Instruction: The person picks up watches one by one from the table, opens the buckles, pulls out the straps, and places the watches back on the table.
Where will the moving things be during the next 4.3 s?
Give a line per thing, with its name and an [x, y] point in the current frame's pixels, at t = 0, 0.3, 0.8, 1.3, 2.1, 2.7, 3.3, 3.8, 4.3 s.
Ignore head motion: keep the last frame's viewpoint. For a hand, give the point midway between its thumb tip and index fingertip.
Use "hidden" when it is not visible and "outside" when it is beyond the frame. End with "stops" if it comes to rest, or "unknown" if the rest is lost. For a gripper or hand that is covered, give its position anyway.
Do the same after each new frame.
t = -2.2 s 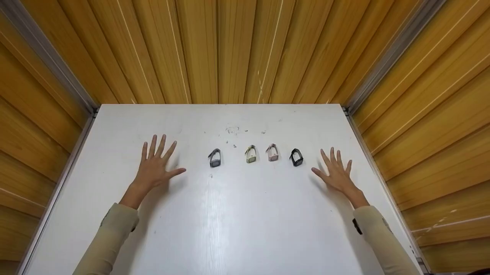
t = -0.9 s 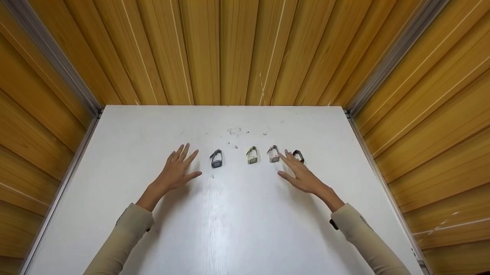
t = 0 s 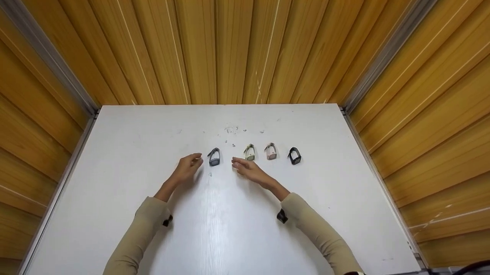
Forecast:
blue-gray wristwatch: [214, 158] [214, 158] [217, 157] [219, 157] [226, 153] [231, 153] [236, 155] [237, 157] [240, 157]
left hand: [205, 160] [211, 160] [215, 159] [215, 159] [228, 156] [234, 157] [242, 156] stops
right hand: [239, 164] [231, 158] [227, 161] [229, 160] [236, 152] [241, 154] [246, 156] stops

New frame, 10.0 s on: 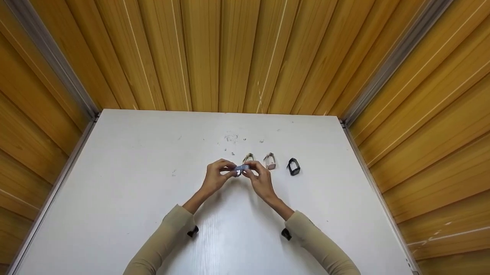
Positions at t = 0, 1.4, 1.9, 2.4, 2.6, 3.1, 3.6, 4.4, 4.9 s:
right hand: [249, 169] [248, 171] [248, 170] [251, 170] [252, 170] [255, 165] [256, 162] [256, 162] [253, 168]

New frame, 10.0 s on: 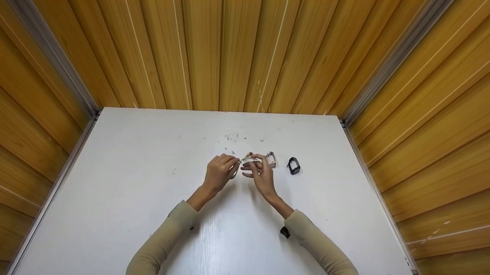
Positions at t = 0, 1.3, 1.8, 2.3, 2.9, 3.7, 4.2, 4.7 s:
right hand: [254, 162] [251, 168] [250, 167] [252, 168] [252, 168] [252, 168] [251, 166] [248, 171]

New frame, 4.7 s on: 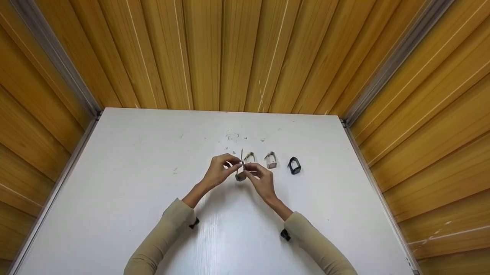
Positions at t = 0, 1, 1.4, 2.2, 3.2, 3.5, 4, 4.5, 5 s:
blue-gray wristwatch: [240, 172] [241, 172] [243, 171] [244, 173] [243, 177] [240, 177] [230, 176] [217, 175] [204, 176]
left hand: [245, 166] [242, 162] [242, 162] [240, 161] [240, 163] [235, 162] [226, 160] [210, 159] [198, 161]
right hand: [249, 171] [249, 172] [250, 171] [252, 170] [257, 169] [255, 169] [244, 164] [228, 165] [215, 165]

